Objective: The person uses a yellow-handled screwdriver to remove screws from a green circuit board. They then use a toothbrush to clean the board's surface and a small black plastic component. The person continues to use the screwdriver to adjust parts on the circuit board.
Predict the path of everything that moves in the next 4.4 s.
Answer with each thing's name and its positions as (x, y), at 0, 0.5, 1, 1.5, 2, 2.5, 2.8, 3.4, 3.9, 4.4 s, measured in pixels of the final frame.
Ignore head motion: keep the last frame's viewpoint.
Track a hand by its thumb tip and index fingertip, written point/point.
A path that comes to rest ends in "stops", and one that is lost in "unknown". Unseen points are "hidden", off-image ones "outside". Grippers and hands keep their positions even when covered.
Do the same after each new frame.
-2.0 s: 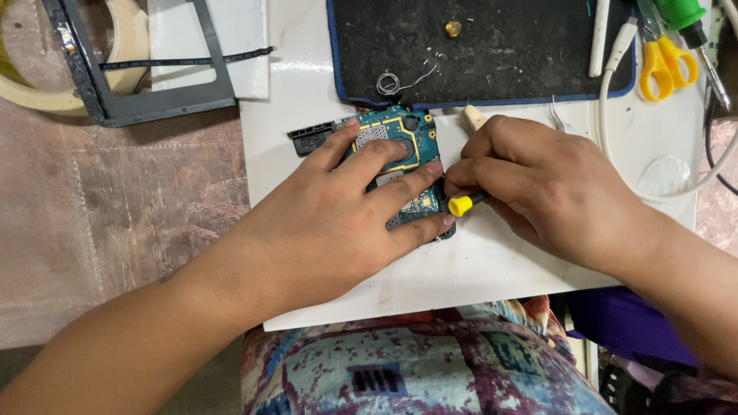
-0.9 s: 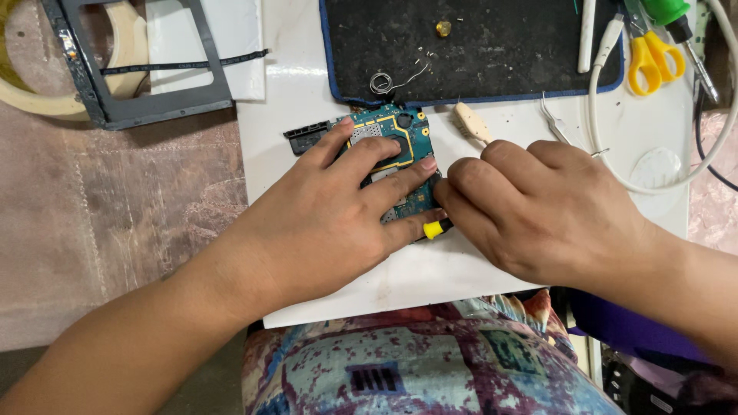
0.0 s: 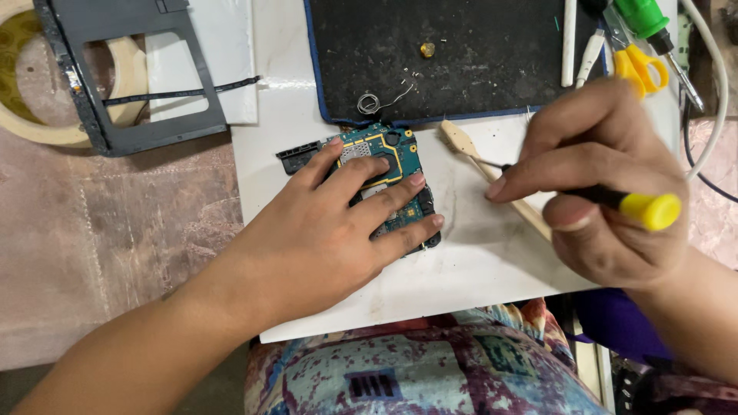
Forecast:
yellow-capped black screwdriver: (590, 194) (521, 176) (519, 178) (519, 178) (521, 176) (519, 178) (522, 189) (521, 218) (493, 204) (460, 205)
left hand: (386, 246)/(431, 222) (387, 250)/(425, 206) (390, 249)/(425, 205) (389, 250)/(424, 206) (389, 249)/(424, 206) (389, 250)/(423, 206) (389, 248)/(424, 207) (391, 250)/(423, 206) (385, 249)/(425, 205) (387, 254)/(421, 215)
right hand: (559, 214)/(511, 184) (498, 195)/(501, 175) (493, 194)/(496, 174) (493, 195)/(499, 177) (496, 194)/(500, 174) (494, 195)/(497, 178) (488, 206)/(498, 188) (478, 237)/(488, 213) (451, 227)/(481, 167) (461, 225)/(477, 192)

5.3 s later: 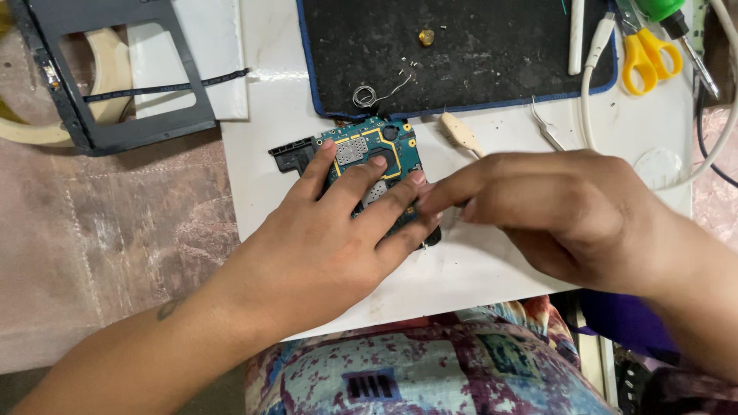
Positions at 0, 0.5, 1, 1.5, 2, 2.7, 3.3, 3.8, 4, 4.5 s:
yellow-capped black screwdriver: hidden hidden (475, 187) (559, 284) (505, 295) (613, 382) (596, 404) (640, 401) (641, 407) (600, 414)
green circuit board in black frame: (370, 187) (368, 186) (369, 184) (371, 187) (384, 242) (470, 326) (465, 317) (483, 326) (486, 328) (475, 324)
left hand: (381, 254)/(418, 218) (381, 249)/(432, 210) (378, 245)/(426, 209) (402, 259)/(433, 186) (434, 279)/(423, 196) (532, 367)/(548, 323) (548, 381)/(538, 344) (538, 393)/(515, 339) (540, 396)/(520, 345) (522, 379)/(526, 341)
right hand: (469, 233)/(486, 198) (457, 221)/(468, 204) (456, 202)/(474, 175) (524, 259)/(503, 230) (456, 297)/(459, 238) (549, 360)/(547, 299) (555, 379)/(550, 337) (546, 387)/(549, 327) (545, 386)/(552, 342) (552, 373)/(554, 343)

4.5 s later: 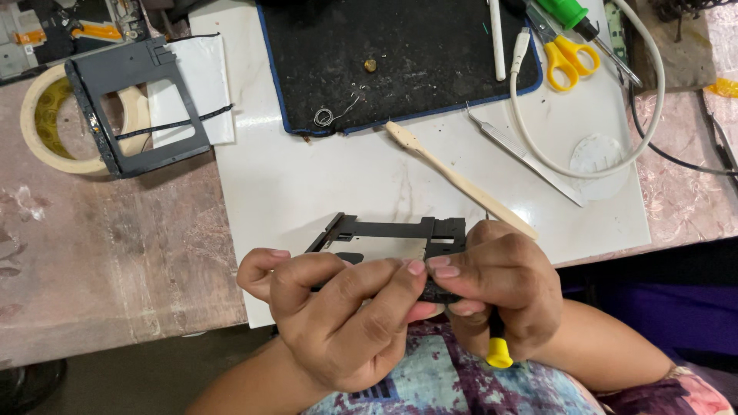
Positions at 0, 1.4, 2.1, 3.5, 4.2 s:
yellow-capped black screwdriver: (496, 324) (511, 294) (541, 273) (541, 325) (543, 303)
green circuit board in black frame: (390, 258) (419, 261) (419, 258) (435, 298) (458, 293)
left hand: (429, 298)/(421, 262) (429, 261)/(423, 239) (433, 277)/(428, 233) (440, 305)/(445, 267) (455, 311)/(453, 273)
right hand: (457, 296)/(455, 271) (459, 276)/(459, 232) (458, 264)/(468, 237) (463, 309)/(474, 278) (481, 306)/(476, 274)

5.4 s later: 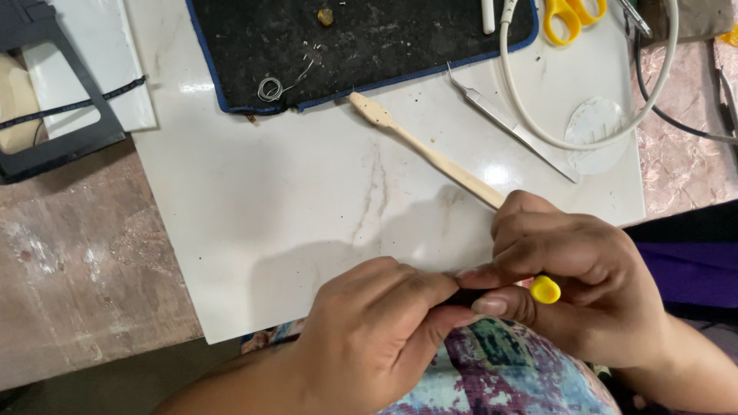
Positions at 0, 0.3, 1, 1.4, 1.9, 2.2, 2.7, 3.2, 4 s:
yellow-capped black screwdriver: (542, 287) (581, 286) (545, 280) (589, 173) (530, 69) (381, 67) outside (386, 2) (398, 191)
green circuit board in black frame: (454, 299) (459, 301) (424, 291) (316, 276) (296, 259) (300, 256) (306, 257) (309, 255) (313, 251)
left hand: (465, 314)/(454, 291) (461, 315)/(451, 290) (420, 267)/(412, 262) (319, 227)/(315, 211) (327, 190)/(325, 180) (332, 190)/(332, 182) (339, 193)/(339, 185) (341, 188)/(341, 186) (337, 176)/(337, 182)
right hand: (478, 315)/(466, 280) (523, 294)/(490, 263) (489, 271)/(461, 253) (538, 183)/(541, 131) (481, 69)/(462, 65) (370, 72)/(341, 64) (380, 16)/outside (394, 16)/(362, 14) (398, 181)/(361, 170)

